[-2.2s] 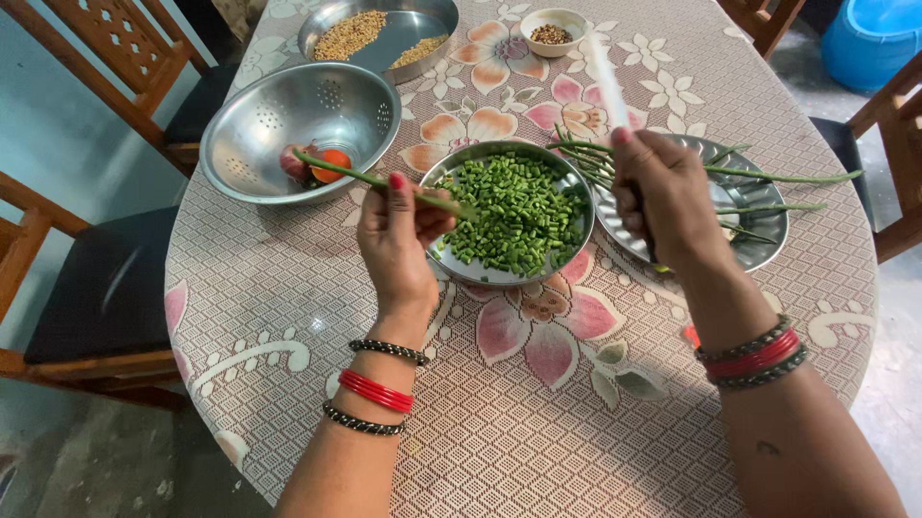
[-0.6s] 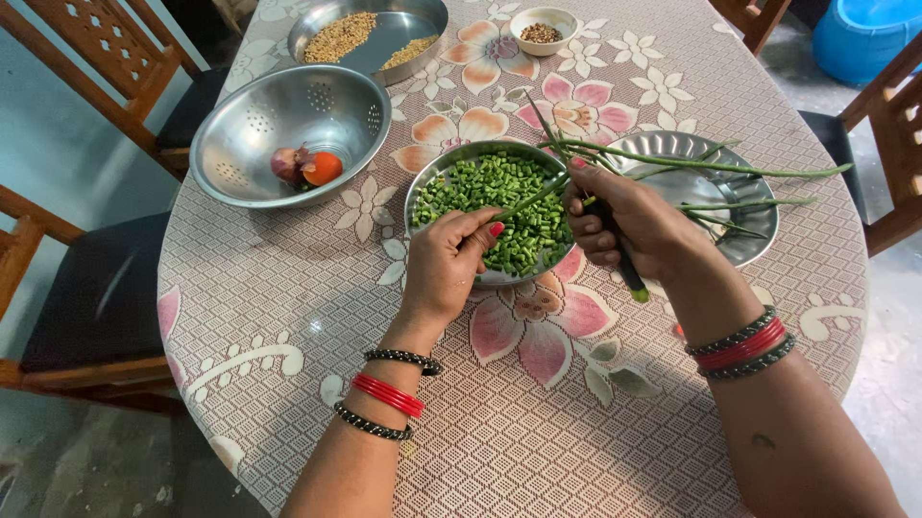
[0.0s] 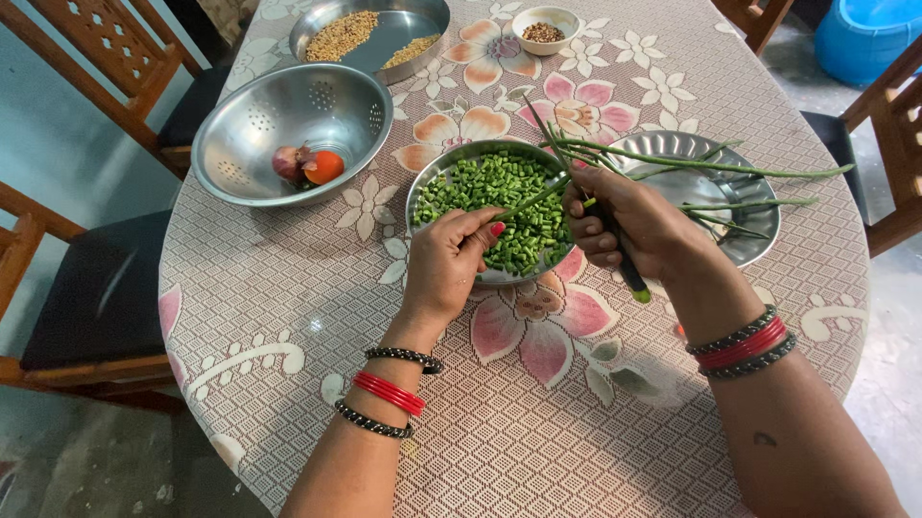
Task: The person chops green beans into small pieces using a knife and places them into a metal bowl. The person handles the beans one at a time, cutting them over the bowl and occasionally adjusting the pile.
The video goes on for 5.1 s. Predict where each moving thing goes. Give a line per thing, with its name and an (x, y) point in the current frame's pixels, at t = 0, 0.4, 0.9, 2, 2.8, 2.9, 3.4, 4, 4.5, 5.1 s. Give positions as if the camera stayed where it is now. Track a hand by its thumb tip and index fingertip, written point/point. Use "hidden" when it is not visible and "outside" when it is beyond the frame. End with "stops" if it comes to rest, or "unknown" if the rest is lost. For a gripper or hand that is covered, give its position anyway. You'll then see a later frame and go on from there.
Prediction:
black-handled knife with green end: (585, 196) (587, 196) (585, 170) (567, 219) (595, 161) (595, 161) (642, 155) (671, 145) (566, 220) (550, 223)
long green bean: (514, 210) (514, 210) (505, 202) (493, 208) (504, 209) (504, 208) (502, 205) (500, 204) (498, 212) (489, 215)
left hand: (502, 226)/(505, 210) (503, 226)/(506, 211) (492, 218)/(492, 210) (474, 221)/(476, 207) (483, 226)/(488, 215) (483, 226)/(488, 214) (482, 224)/(485, 212) (480, 223)/(483, 211) (482, 226)/(483, 211) (474, 226)/(472, 213)
right hand: (577, 165)/(585, 206) (577, 165)/(597, 209) (572, 177)/(571, 202) (565, 164)/(540, 215) (568, 179)/(568, 174) (571, 179)/(571, 174) (627, 149)/(604, 156) (629, 174)/(650, 164) (558, 178)/(538, 222) (535, 189)/(552, 230)

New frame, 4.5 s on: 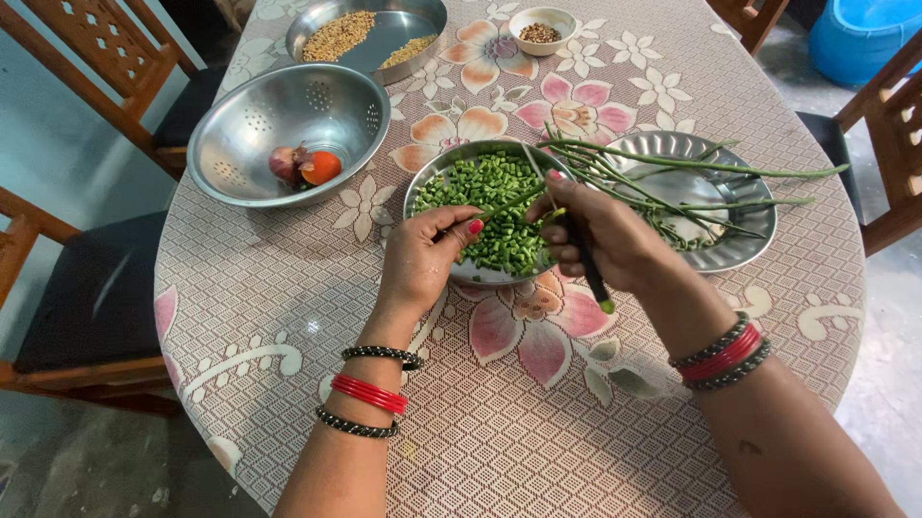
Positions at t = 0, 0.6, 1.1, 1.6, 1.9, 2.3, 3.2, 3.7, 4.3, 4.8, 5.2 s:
black-handled knife with green end: (565, 220) (549, 223) (546, 225) (545, 228) (547, 228) (544, 228) (539, 231) stops
left hand: (481, 226)/(482, 211) (473, 225)/(471, 213) (482, 232)/(483, 222) (479, 227)/(476, 218) (472, 222)/(469, 213) (486, 228)/(486, 221) (485, 228)/(489, 224) (486, 225)/(487, 221) (492, 227)/(496, 225) (485, 221)/(486, 213) (493, 224)/(499, 221)
right hand: (557, 178)/(538, 222) (535, 189)/(551, 230) (532, 188)/(541, 229) (528, 189)/(547, 234) (531, 187)/(549, 236) (528, 192)/(539, 232) (525, 190)/(535, 238) (523, 194)/(541, 240) (521, 198)/(534, 239) (522, 195)/(542, 242) (520, 199)/(531, 240)

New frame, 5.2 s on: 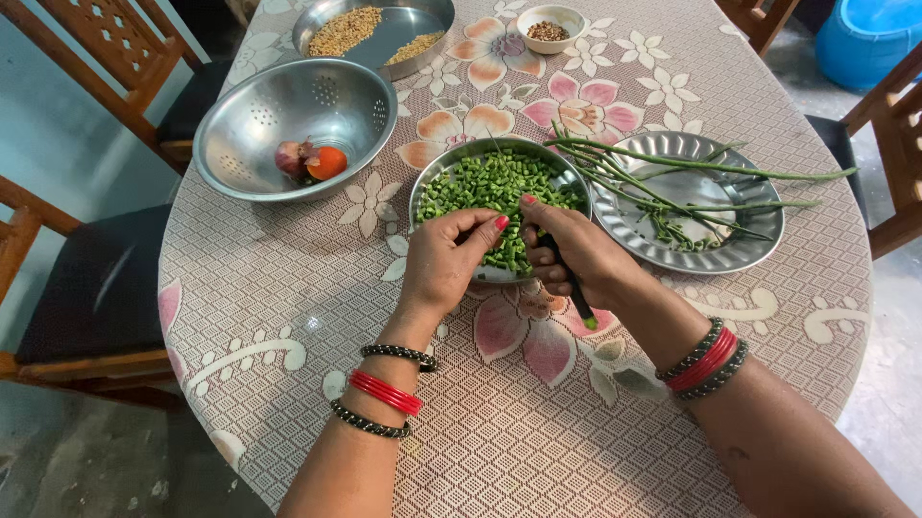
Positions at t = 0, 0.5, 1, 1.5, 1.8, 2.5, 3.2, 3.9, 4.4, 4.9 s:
left hand: (501, 223)/(507, 219) (494, 224)/(495, 220) (495, 222)/(499, 218) (496, 223)/(500, 222) (490, 217)/(494, 213) (491, 229)/(492, 225) (498, 229)/(497, 219) (488, 220)/(487, 212) (507, 235)/(500, 217) (498, 228)/(496, 219)

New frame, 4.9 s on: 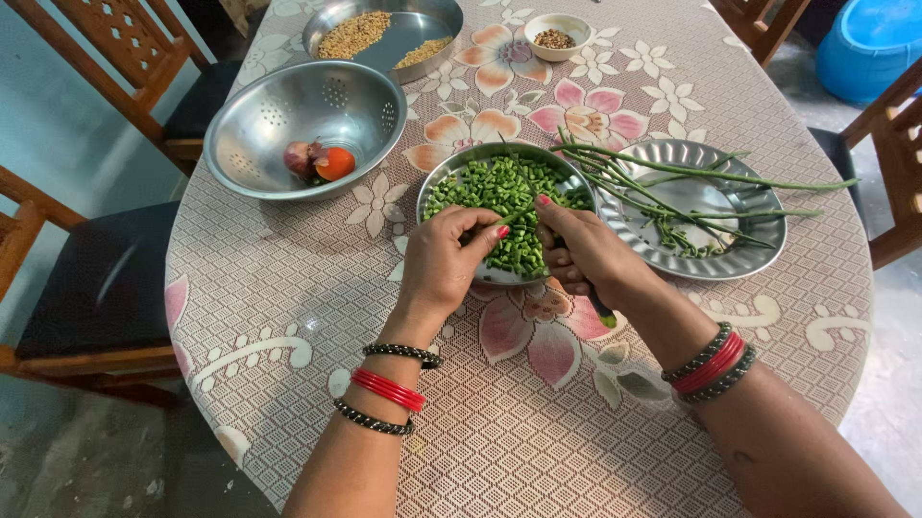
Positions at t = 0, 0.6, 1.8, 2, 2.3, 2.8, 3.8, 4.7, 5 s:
black-handled knife with green end: (555, 235) (553, 241) (548, 229) (541, 231) (547, 250) (543, 247) stops
right hand: (541, 199)/(556, 241) (539, 201)/(551, 243) (538, 207)/(536, 241) (531, 207)/(527, 247) (537, 211)/(554, 254) (532, 210)/(541, 250) (528, 216)/(541, 255) (529, 215)/(551, 260) (525, 213)/(540, 258)

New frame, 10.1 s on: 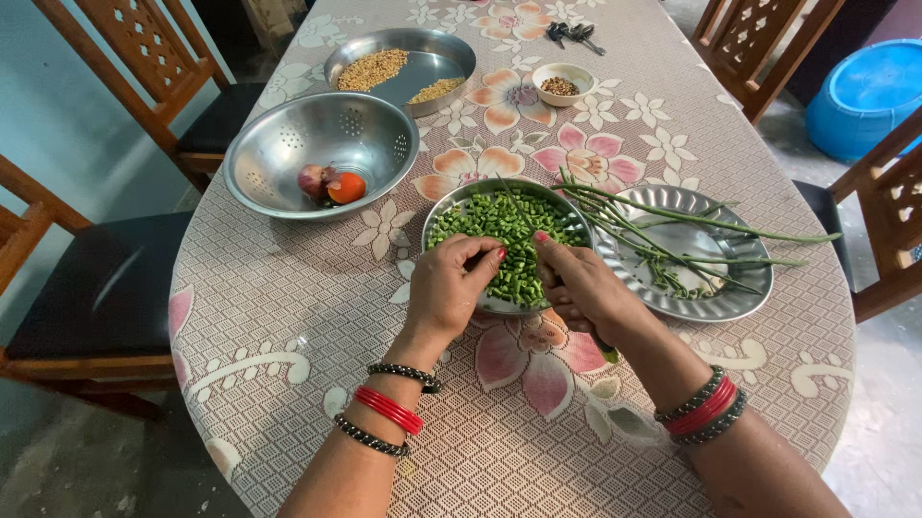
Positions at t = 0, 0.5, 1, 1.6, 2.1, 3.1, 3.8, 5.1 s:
left hand: (500, 252)/(501, 248) (511, 256)/(511, 249) (510, 257)/(515, 246) (507, 259)/(506, 252) (493, 247)/(492, 241) (506, 255)/(509, 252) (509, 258)/(515, 250) (513, 258)/(519, 254)

